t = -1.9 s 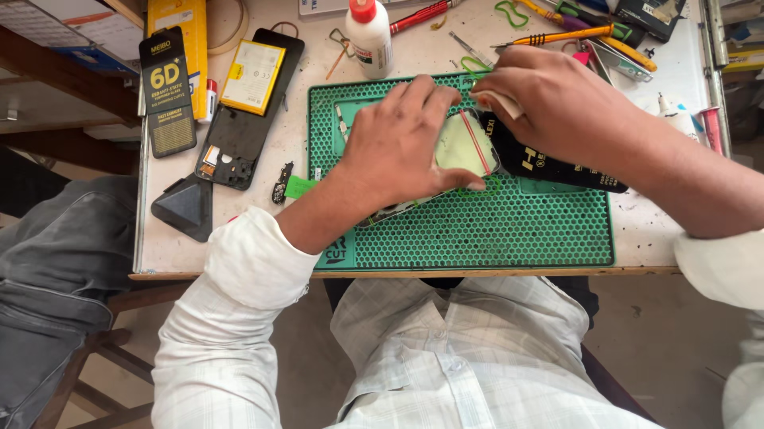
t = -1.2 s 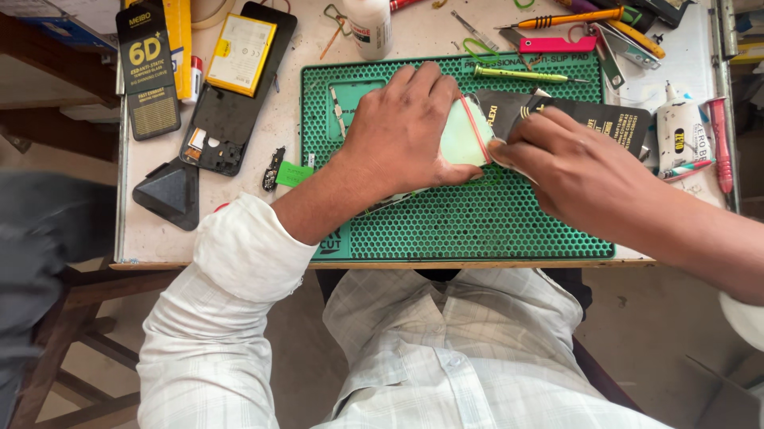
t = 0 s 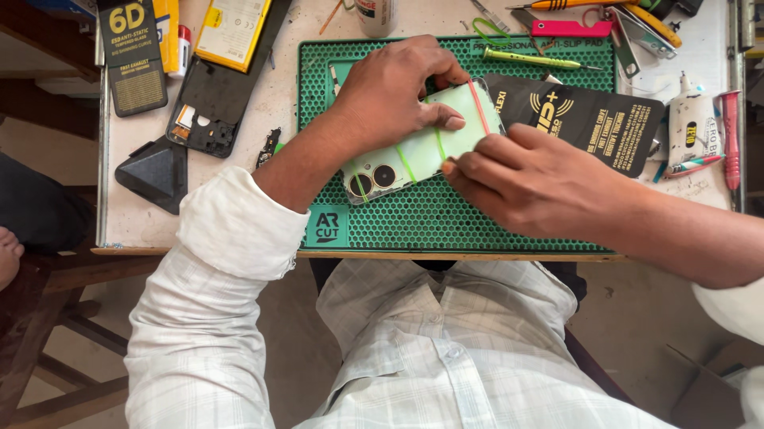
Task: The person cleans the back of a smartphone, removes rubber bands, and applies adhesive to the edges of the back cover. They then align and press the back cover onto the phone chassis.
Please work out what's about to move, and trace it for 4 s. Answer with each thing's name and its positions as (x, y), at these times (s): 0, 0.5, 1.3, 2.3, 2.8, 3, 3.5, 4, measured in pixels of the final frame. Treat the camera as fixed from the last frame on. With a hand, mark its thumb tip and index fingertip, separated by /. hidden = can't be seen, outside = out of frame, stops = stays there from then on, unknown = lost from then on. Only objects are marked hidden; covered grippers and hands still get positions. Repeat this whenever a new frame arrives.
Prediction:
smartphone chassis: (424, 143) (425, 145) (434, 145) (444, 138) (434, 141) (436, 137) (442, 178) (445, 178)
mint green phone back cover: (424, 143) (425, 145) (434, 145) (445, 136) (434, 141) (440, 135) (442, 178) (445, 178)
beige cleaning cloth: (451, 163) (475, 154) (463, 163) (387, 188) (507, 117) (512, 65) (467, 134) (477, 129)
red rubber band: (480, 108) (480, 108) (480, 108) (480, 108) (480, 108) (492, 120) (509, 186) (509, 186)
green rubber band: (406, 163) (406, 163) (406, 163) (406, 163) (406, 163) (414, 166) (419, 174) (419, 174)
green rubber band: (441, 145) (441, 145) (441, 145) (441, 145) (441, 145) (446, 136) (460, 180) (460, 180)
left hand: (462, 128)/(459, 81) (463, 131)/(462, 85) (473, 129)/(467, 82) (475, 123)/(473, 79) (460, 126)/(441, 45) (436, 202)/(403, 87) (412, 219)/(412, 129) (430, 219)/(404, 128)
right hand: (490, 189)/(455, 165) (505, 183)/(472, 160) (497, 188)/(458, 161) (430, 211)/(397, 193) (536, 119)/(489, 115) (516, 72)/(493, 60) (476, 142)/(443, 141) (500, 133)/(456, 136)

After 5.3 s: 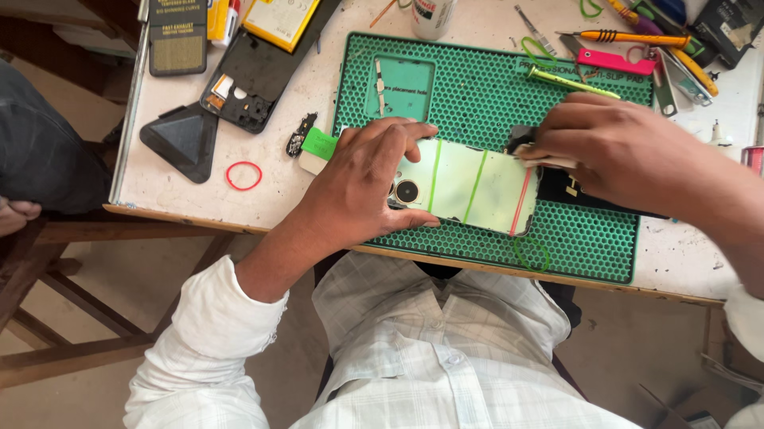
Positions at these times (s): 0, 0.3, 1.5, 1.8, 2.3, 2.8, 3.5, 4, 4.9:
smartphone chassis: (458, 186) (459, 185) (470, 100) (494, 127) (484, 146) (479, 157) (483, 163) (485, 165) (479, 152)
mint green phone back cover: (458, 186) (459, 185) (470, 100) (494, 127) (484, 146) (479, 157) (483, 163) (485, 165) (479, 152)
beige cleaning cloth: (543, 158) (548, 118) (611, 77) hidden hidden hidden hidden hidden hidden
red rubber band: (522, 201) (522, 201) (510, 28) (497, 40) (487, 63) (490, 75) (494, 66) (505, 82) (512, 35)
green rubber band: hidden hidden (418, 190) (490, 212) (472, 219) (459, 226) (455, 233) (457, 233) (434, 223)
green rubber band: (434, 176) (434, 176) (464, 149) (493, 154) (478, 168) (474, 175) (476, 185) (479, 186) (464, 176)
green rubber band: (475, 187) (475, 187) (504, 110) (506, 105) (495, 124) (498, 135) (507, 151) (510, 153) (499, 138)
left hand: (429, 225)/(418, 149) (432, 228)/(421, 135) (532, 95)/outside (513, 76)/(517, 25) (496, 95)/(502, 59) (498, 103)/(498, 76) (508, 124)/(498, 86) (521, 121)/(501, 89) (510, 98)/(517, 67)
right hand: (574, 164)/(526, 148) (557, 130)/(528, 113) (527, 69)/(546, 2) (522, 53)/(528, 28) (519, 68)/(525, 63) (507, 92)/(520, 78) (505, 65)/(511, 67) (520, 58)/(517, 55) (538, 13)/(538, 34)

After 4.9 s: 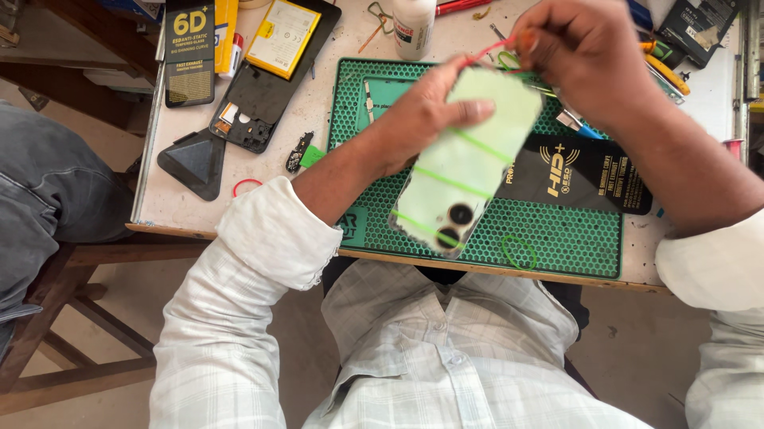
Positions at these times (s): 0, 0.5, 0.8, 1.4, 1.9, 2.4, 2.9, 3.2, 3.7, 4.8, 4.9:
smartphone chassis: (468, 161) (479, 152) (480, 133) (468, 120) (464, 119) (466, 121) (468, 125) (466, 133) stops
mint green phone back cover: (468, 161) (479, 152) (480, 133) (471, 119) (468, 118) (469, 120) (471, 124) (467, 133) stops
beige cleaning cloth: hidden (523, 39) (561, 90) (570, 64) stops
red rubber band: (492, 50) (524, 58) (507, 58) stops
green rubber band: (426, 230) (471, 226) (490, 205) (489, 188) (471, 192) (483, 193) (466, 209) (462, 216) (546, 100) (511, 65) (511, 65)
green rubber band: (454, 184) (474, 175) (484, 156) (477, 141) (475, 139) (479, 138) (478, 140) (470, 152) (471, 153) (463, 154) (463, 154)
green rubber band: (483, 147) (481, 131) (477, 113) (468, 100) (465, 99) (466, 100) (468, 102) (469, 113) stops
left hand: (492, 109)/(499, 79) (489, 102)/(498, 67) (473, 87)/(484, 45) (459, 72)/(458, 38) (454, 72)/(452, 43) (455, 73)/(453, 53) (456, 75)/(455, 59) (463, 81)/(464, 61) (463, 86)/(461, 47) stops
right hand: (514, 29)/(515, 48) (548, 38)/(549, 31) (515, 101)/(523, 80) (497, 202)/(494, 172) (490, 180)/(504, 177) (471, 223)/(493, 181) (463, 215)/(483, 205) (499, 235)/(495, 226) (543, 107)/(572, 80) (489, 158)/(488, 146) (489, 159)/(489, 146)

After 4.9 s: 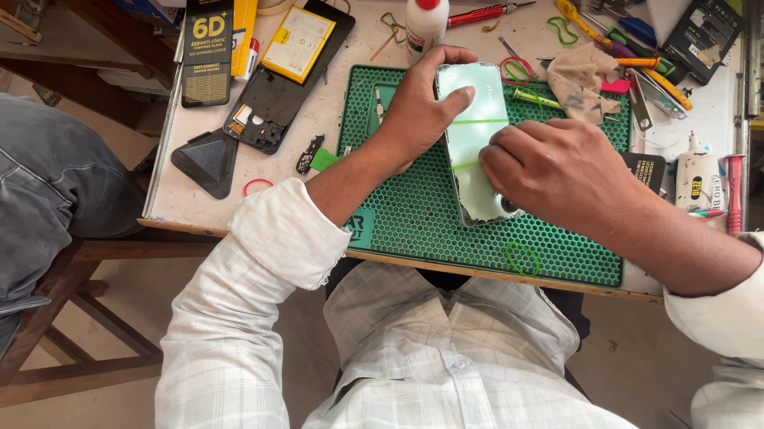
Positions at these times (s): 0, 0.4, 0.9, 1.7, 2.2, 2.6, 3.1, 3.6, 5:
green rubber band: (472, 163) (472, 163) (476, 165) (481, 167) (487, 161) (492, 158) (492, 148) (489, 147) (479, 153)
left hand: (472, 92)/(474, 61) (472, 91)/(474, 61) (481, 93)/(477, 64) (476, 93)/(469, 66) (477, 90)/(473, 66) (473, 90)/(470, 66) (467, 82)/(463, 63) (464, 75)/(464, 57) (473, 78)/(481, 57)
right hand: (497, 168)/(497, 156) (509, 170)/(494, 155) (496, 171)/(499, 159) (462, 242)/(480, 213) (485, 238)/(493, 227) (508, 237)/(513, 227) (493, 218)/(509, 215) (518, 211)/(519, 201) (557, 150)/(530, 131)

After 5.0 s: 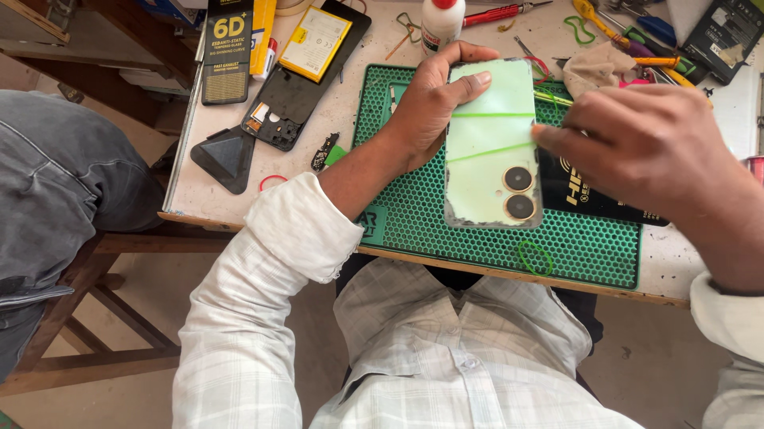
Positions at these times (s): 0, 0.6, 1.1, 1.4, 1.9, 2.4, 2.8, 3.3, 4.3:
smartphone chassis: (492, 143) (499, 129) (501, 101) (487, 122) (493, 128) (497, 154) (502, 157) (509, 163) (498, 202)
mint green phone back cover: (492, 143) (499, 129) (502, 100) (489, 121) (493, 128) (497, 154) (502, 157) (509, 163) (498, 202)
green rubber band: (494, 151) (514, 181) (554, 206) (541, 173) (551, 91) stops
green rubber band: (493, 116) (489, 100) (480, 81) (481, 96) (487, 104) (487, 131) (495, 134) (518, 136) (537, 113)
white bottle with red cap: (442, 23) (442, 23) (430, 16) (391, 22) stops
left hand: (487, 78)/(496, 58) (476, 66)/(478, 50) (451, 57)/(447, 41) (460, 63)/(460, 43) (471, 69)/(471, 48) (491, 92)/(488, 71) (507, 92)/(504, 70) (520, 153)/(522, 73) (508, 200)/(543, 132)
right hand: (572, 150)/(545, 130) (575, 197)/(564, 186) (548, 211)/(562, 205) (558, 202)/(558, 194) (590, 87)/(595, 74) (502, 137)/(507, 129) (518, 138)/(525, 129) (526, 136)/(530, 125) (560, 87)/(572, 90)

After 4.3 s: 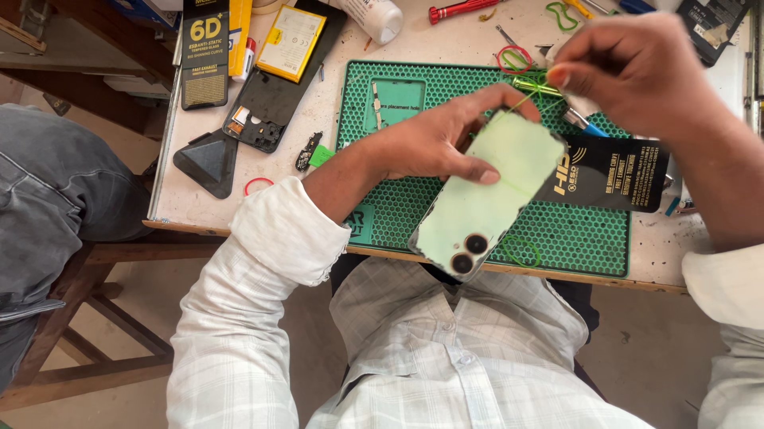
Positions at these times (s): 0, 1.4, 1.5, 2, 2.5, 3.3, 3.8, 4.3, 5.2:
smartphone chassis: (489, 193) (475, 176) (471, 163) (473, 167) (491, 125) (482, 141) (494, 143) (493, 144) (474, 172)
mint green phone back cover: (489, 193) (475, 174) (471, 161) (473, 167) (493, 124) (520, 127) (657, 60) (555, 29) (549, 68)
green rubber band: (525, 101) (496, 143) (492, 128) (562, 60) (572, 52) (572, 52) (572, 52) hidden hidden
left hand: (499, 190)/(531, 120) (480, 153)/(520, 99) (470, 136)/(508, 88) (491, 150)/(524, 95) (480, 100)/(461, 58) (460, 53)/(496, 54) (470, 59)/(483, 54) (463, 64)/(484, 53) (453, 107)/(445, 100)
right hand: (547, 73)/(559, 76) (552, 91)/(541, 99) (565, 94)/(556, 103) (589, 41)/(571, 60) (540, 91)/(551, 17) (553, 62)/(558, 32) outside outside (686, 110)/(713, 56)

